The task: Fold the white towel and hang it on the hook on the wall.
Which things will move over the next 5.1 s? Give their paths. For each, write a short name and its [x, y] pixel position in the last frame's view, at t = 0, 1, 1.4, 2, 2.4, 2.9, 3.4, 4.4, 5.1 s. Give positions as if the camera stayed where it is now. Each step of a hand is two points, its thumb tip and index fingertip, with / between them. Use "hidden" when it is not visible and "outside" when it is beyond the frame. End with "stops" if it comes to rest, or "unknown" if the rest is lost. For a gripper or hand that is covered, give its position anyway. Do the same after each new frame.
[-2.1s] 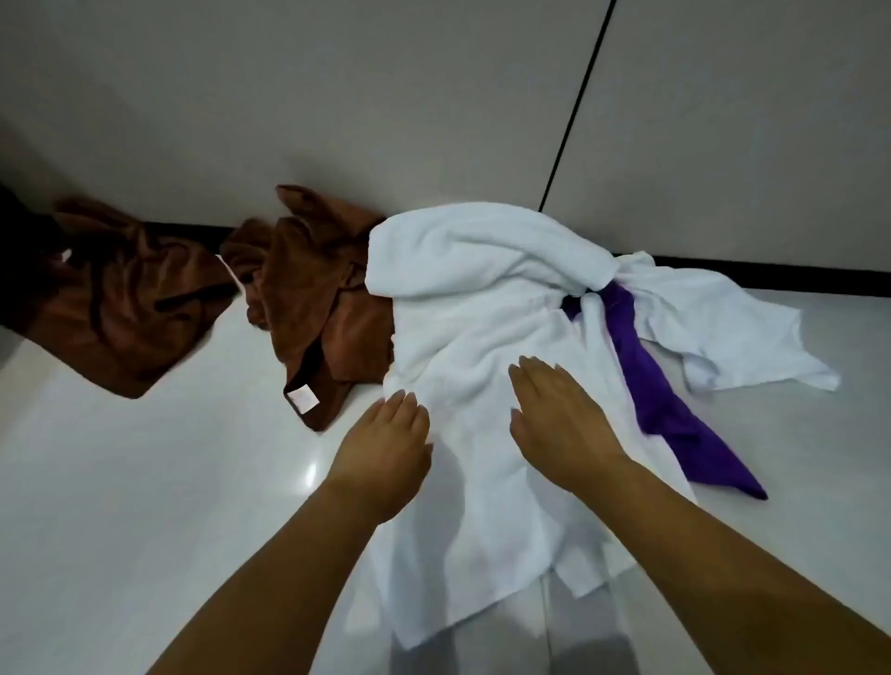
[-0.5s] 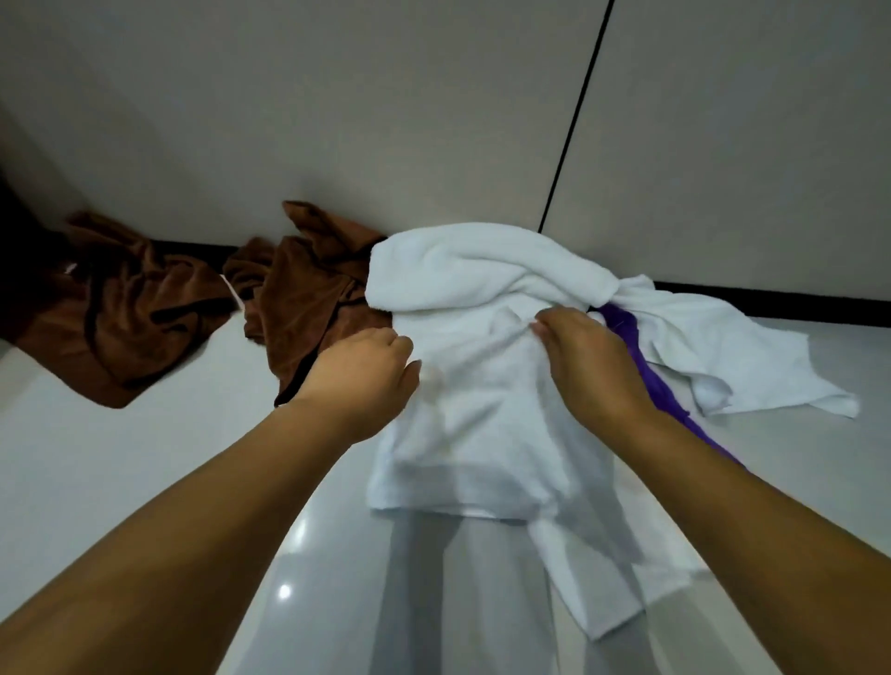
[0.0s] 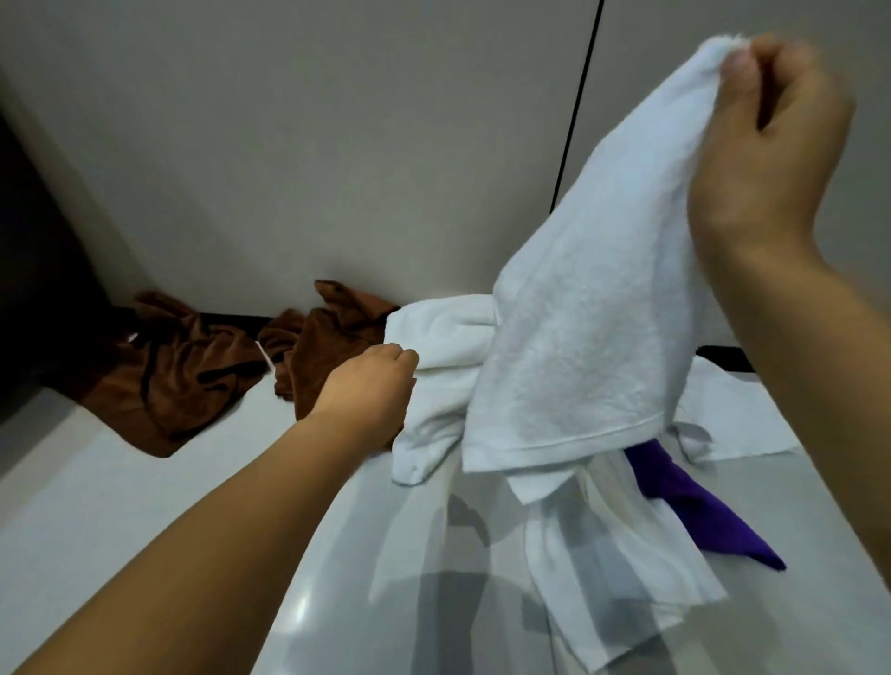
white terry towel: [592, 299] [504, 408] [431, 467] [470, 484] [464, 472] [479, 454] [544, 423] [520, 418] [448, 414]
left hand: [414, 364]/[411, 354] [428, 338]/[441, 340] [446, 310]/[443, 312] [481, 353]/[457, 331] [476, 336]/[464, 351] [441, 339]/[434, 347] [372, 338]/[346, 358] [283, 312]/[251, 364] unknown
right hand: [746, 44]/[712, 66] [564, 262]/[551, 276] [457, 356]/[478, 345] [498, 320]/[488, 335] [480, 334]/[519, 359] [519, 306]/[547, 335] [670, 277]/[691, 308] [759, 303]/[774, 361] [718, 336]/[742, 363]

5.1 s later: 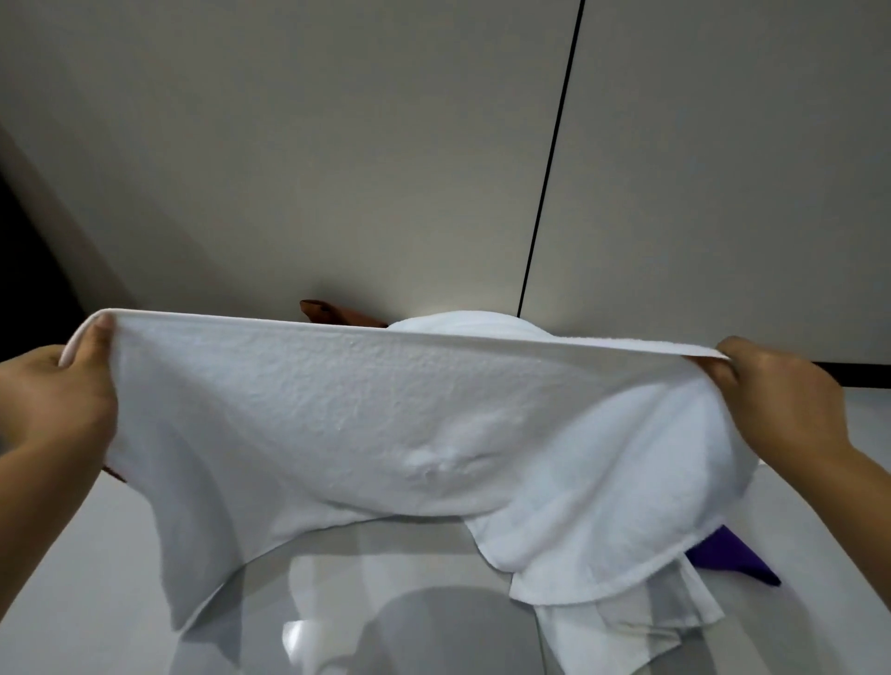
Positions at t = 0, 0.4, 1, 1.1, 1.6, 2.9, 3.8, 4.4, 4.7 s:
white terry towel: [432, 438] [439, 444] [455, 500] [457, 491] [433, 490] [340, 479] [359, 456] [389, 459] [400, 442]
right hand: [701, 353]/[725, 379] [775, 347]/[792, 405] [619, 311]/[595, 357] [570, 304]/[531, 333] [476, 324]/[440, 338] [356, 432]/[358, 390] [458, 504]/[477, 501] [533, 372]/[567, 374] [561, 349]/[586, 352]

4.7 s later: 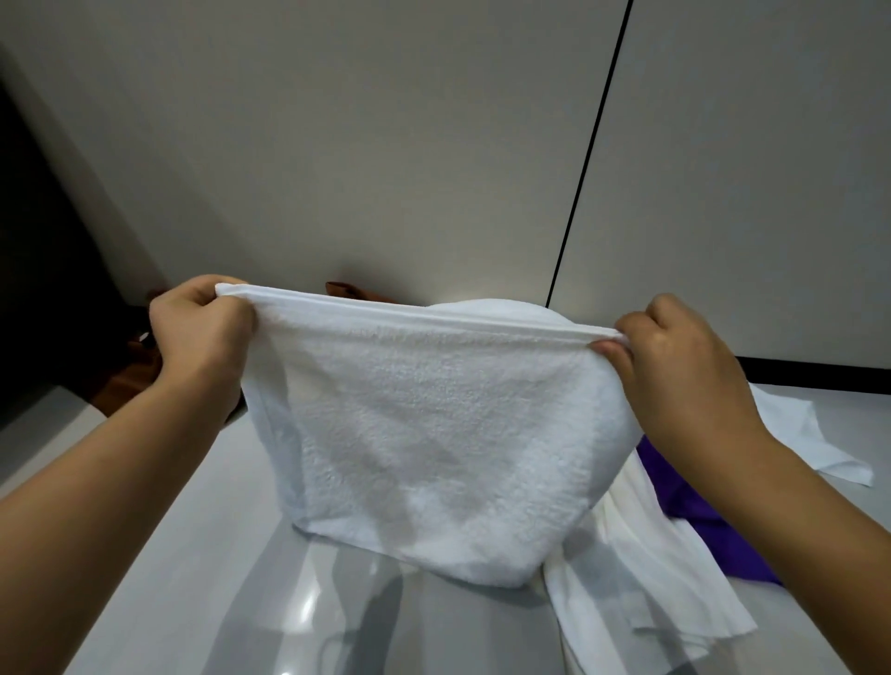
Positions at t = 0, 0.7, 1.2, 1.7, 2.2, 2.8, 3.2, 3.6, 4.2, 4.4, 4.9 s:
white terry towel: [432, 431] [463, 421] [507, 479] [487, 487] [432, 413] [449, 407] [473, 446] [483, 498] [489, 488] [484, 451] [452, 481]
left hand: [236, 316]/[258, 295] [231, 354]/[251, 337] [407, 401]/[414, 389] [515, 316]/[489, 370] [350, 190]/[355, 244] [254, 293]/[268, 341] [309, 406]/[304, 430] [483, 326]/[492, 385] [494, 409]/[473, 438] [451, 357]/[418, 399] [424, 356]/[370, 392]
right hand: [604, 342]/[632, 346] [655, 274]/[652, 283] [519, 294]/[519, 299] [513, 312]/[500, 315] [503, 410]/[527, 439] [622, 295]/[616, 313] [570, 330]/[565, 324] [519, 342]/[520, 350] [551, 319]/[555, 322] [577, 305]/[576, 315] [534, 360]/[546, 370]

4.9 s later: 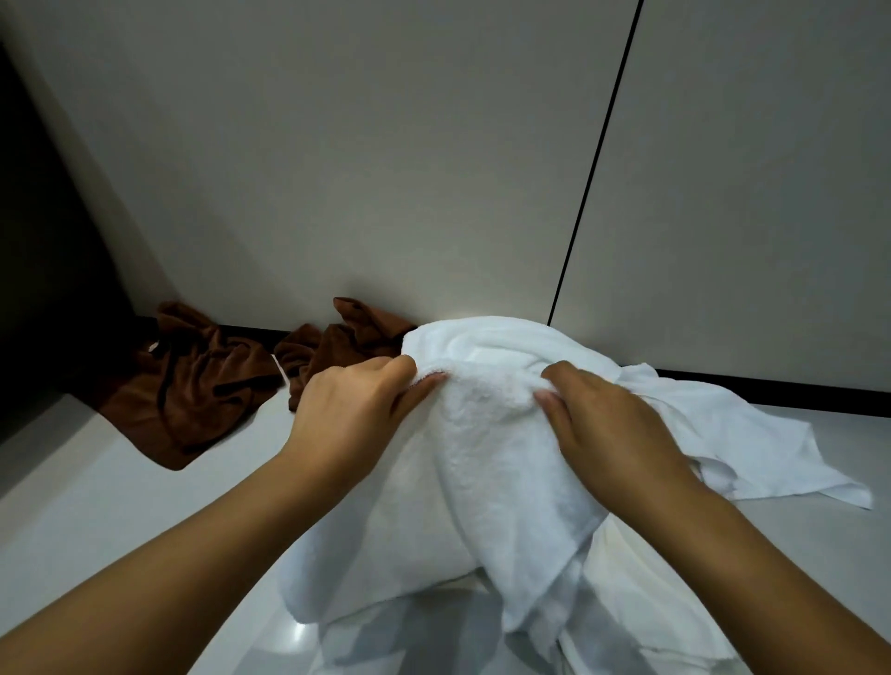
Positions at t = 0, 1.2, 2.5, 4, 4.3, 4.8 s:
white terry towel: [459, 494] [451, 537] hidden hidden hidden hidden
left hand: [434, 372]/[381, 406] [454, 412]/[406, 434] unknown
right hand: [539, 378]/[550, 387] [481, 424]/[516, 436] unknown

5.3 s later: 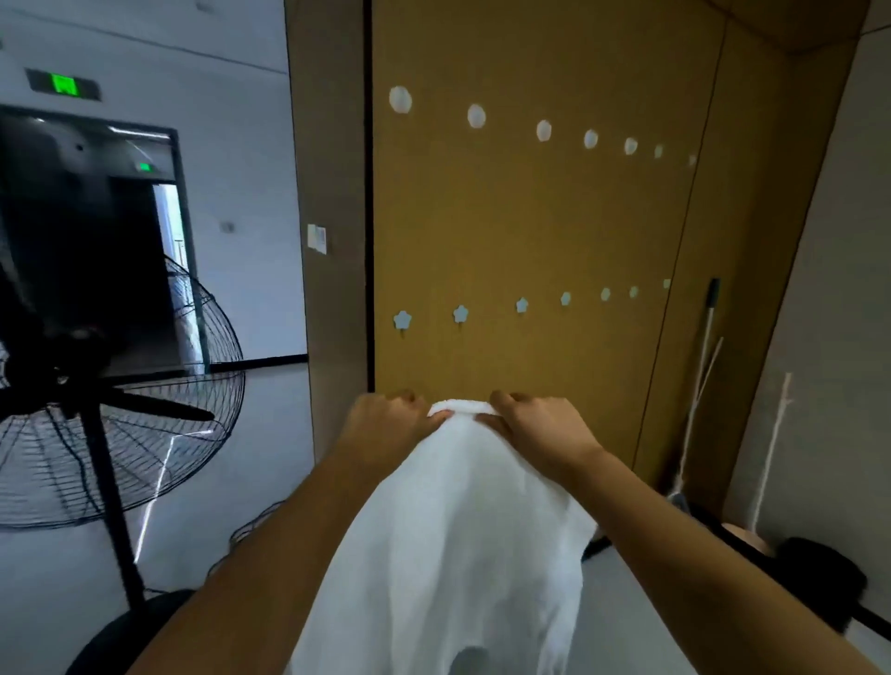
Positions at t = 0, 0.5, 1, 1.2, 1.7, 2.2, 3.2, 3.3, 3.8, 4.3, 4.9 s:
white terry towel: [452, 550] [429, 443] [410, 389] [411, 392] [410, 402] [414, 405] [407, 418] [408, 419] [408, 421] [409, 414] [409, 407]
left hand: [410, 456]/[406, 430] [430, 348]/[410, 353] [399, 324]/[391, 335] [399, 322]/[390, 335] [400, 342]/[391, 348] [402, 339]/[394, 354] [391, 360]/[397, 367] [391, 360]/[398, 368] [395, 372]/[390, 384] [391, 377]/[382, 384] [389, 430]/[374, 430]
right hand: [477, 409]/[494, 403] [444, 353]/[453, 351] [418, 324]/[429, 330] [418, 322]/[426, 332] [407, 338]/[419, 347] [412, 342]/[409, 345] [414, 356]/[405, 376] [413, 355]/[406, 378] [412, 367]/[415, 370] [429, 380]/[431, 368] [403, 428]/[400, 426]

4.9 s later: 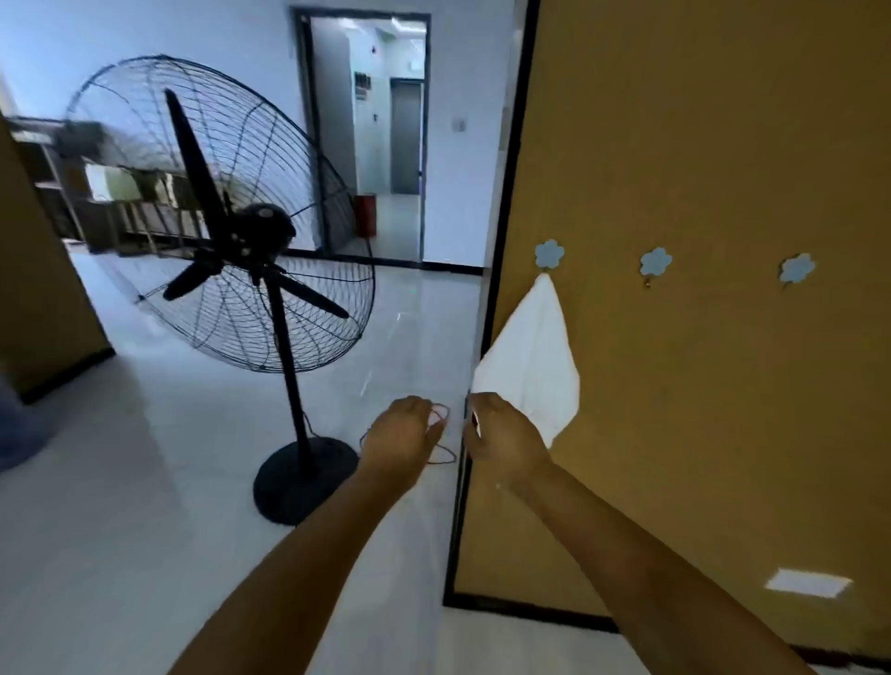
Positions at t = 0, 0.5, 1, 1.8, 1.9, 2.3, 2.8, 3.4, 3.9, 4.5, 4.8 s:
left hand: [440, 414]/[429, 403] outside unknown
right hand: [459, 421]/[470, 410] outside unknown

